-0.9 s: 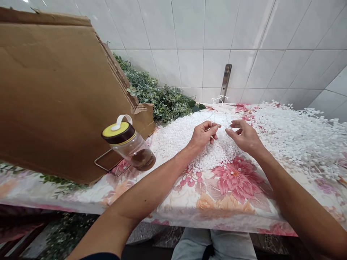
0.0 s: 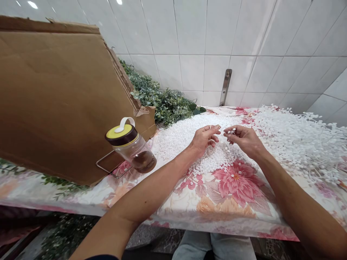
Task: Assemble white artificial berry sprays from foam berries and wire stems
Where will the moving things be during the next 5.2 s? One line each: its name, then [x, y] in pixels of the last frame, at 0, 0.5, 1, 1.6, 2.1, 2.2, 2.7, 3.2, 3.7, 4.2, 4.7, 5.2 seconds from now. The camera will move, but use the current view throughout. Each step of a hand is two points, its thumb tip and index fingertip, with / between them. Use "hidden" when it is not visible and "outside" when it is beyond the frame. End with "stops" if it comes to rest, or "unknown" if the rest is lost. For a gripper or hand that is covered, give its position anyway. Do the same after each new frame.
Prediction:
white branched stem: [230, 132] [228, 134] [228, 132] [224, 131] [226, 130] [227, 130] [223, 125] [215, 123] [215, 125] [223, 125] [222, 124] [222, 119]
white branched stem: [215, 130] [214, 130] [213, 132] [212, 132] [212, 131] [212, 131] [209, 129] [205, 126] [206, 126] [209, 131] [204, 128] [203, 128]
left hand: [222, 126]/[220, 131] [219, 127]/[218, 128] [224, 132]/[221, 133] [222, 129]/[221, 131] [221, 128]/[220, 132] [219, 126]/[220, 133] [217, 130]/[217, 129] [214, 126]/[214, 126] [219, 128]/[214, 130] [219, 137]/[216, 136] [214, 131]/[212, 131] [212, 132]/[211, 130]
right hand: [225, 135]/[225, 132] [223, 137]/[223, 134] [225, 135]/[226, 130] [225, 132]/[227, 128] [227, 129]/[229, 128] [227, 126]/[229, 125] [222, 121]/[225, 120] [215, 122]/[217, 122] [215, 125]/[217, 126] [221, 122]/[223, 122] [220, 121]/[222, 120] [223, 114]/[225, 114]

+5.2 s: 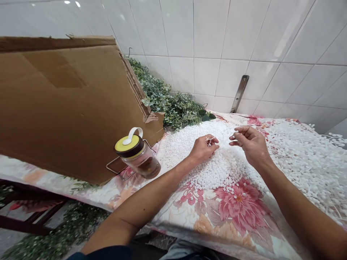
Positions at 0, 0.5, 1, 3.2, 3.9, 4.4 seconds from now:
white branched stem: [232, 137] [238, 136] [239, 129] [228, 139] [223, 143] [221, 143]
left hand: [219, 146]/[218, 144] [221, 144]/[220, 144] [217, 135]/[214, 131] unknown
right hand: [233, 133]/[236, 131] [240, 129]/[244, 128] [238, 131]/[242, 128] [226, 140]/[229, 137] [224, 143]/[227, 141] [221, 144]/[224, 145]

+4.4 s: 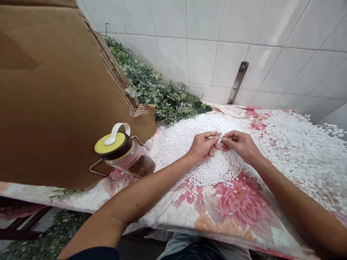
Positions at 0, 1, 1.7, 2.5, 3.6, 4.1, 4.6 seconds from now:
white branched stem: [220, 137] [227, 143] [228, 145] [228, 143] [223, 144] [224, 143] [226, 143]
left hand: [223, 136]/[222, 135] [229, 139]/[226, 143] [232, 142]/[226, 143] [229, 141]/[223, 148] [229, 145]/[226, 148] [229, 142]/[223, 149] [231, 143]/[223, 149]
right hand: [221, 139]/[224, 139] [226, 147]/[229, 144] [227, 146]/[228, 148] [229, 145]/[229, 145] [227, 149]/[227, 150] [228, 146]/[227, 148] [227, 147]/[228, 151]

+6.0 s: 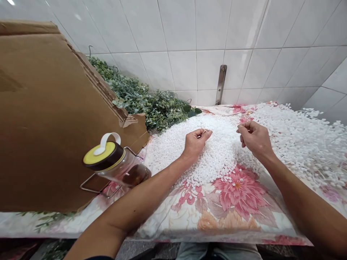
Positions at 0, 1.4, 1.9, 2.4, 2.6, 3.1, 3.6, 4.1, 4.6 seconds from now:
white branched stem: [207, 131] [216, 141] [214, 142] [212, 138] [212, 137] stops
left hand: [214, 132]/[210, 137] [219, 142]/[216, 146] [218, 142]/[214, 148] [218, 138]/[214, 145] [215, 134]/[211, 142] [215, 134]/[211, 142] [215, 134]/[211, 142] [214, 133]/[211, 142] [213, 132]/[213, 138]
right hand: [238, 127]/[238, 131] [224, 144]/[223, 145] [223, 145]/[222, 146] [235, 132]/[235, 133] [231, 135]/[230, 136] [228, 139]/[226, 140] [228, 140]/[225, 140] [226, 142]/[223, 141] [222, 140]/[223, 143]

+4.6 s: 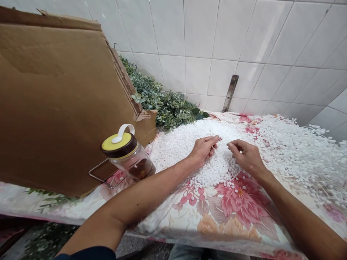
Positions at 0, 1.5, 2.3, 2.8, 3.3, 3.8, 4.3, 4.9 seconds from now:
white branched stem: [219, 139] [220, 144] [223, 146] [221, 144] [219, 141] [223, 147] [224, 149] [221, 145]
left hand: [221, 136]/[220, 142] [229, 143]/[222, 148] [233, 144]/[223, 151] [230, 145]/[225, 150] [224, 141]/[222, 145] [228, 149]/[225, 154] [226, 150]/[223, 156] [226, 147]/[225, 151]
right hand: [229, 145]/[229, 148] [222, 147]/[224, 151] [229, 148]/[229, 150] [234, 141]/[233, 143] [228, 151]/[227, 150] [230, 148]/[228, 149] [230, 151]/[228, 152] [239, 142]/[238, 145]

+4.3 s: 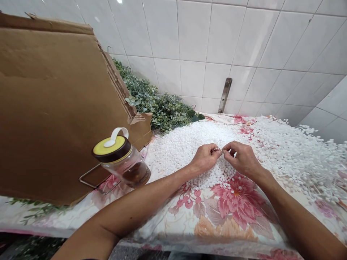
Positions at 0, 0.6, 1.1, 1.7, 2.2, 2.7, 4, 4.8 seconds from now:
white branched stem: [219, 150] [217, 147] [221, 147] [220, 148] [221, 146] [222, 144] stops
left hand: [222, 152]/[218, 157] [221, 148]/[220, 153] [222, 148]/[221, 158] [223, 148]/[223, 153] [222, 146]/[222, 150] [221, 146]/[224, 145] [226, 142]/[225, 142] [228, 143]/[225, 146]
right hand: [226, 152]/[224, 153] [234, 144]/[233, 146] [227, 147]/[227, 143] [224, 145]/[225, 149] [224, 145]/[224, 147] [225, 143]/[225, 145] [224, 147]/[222, 146] [222, 147]/[223, 151]

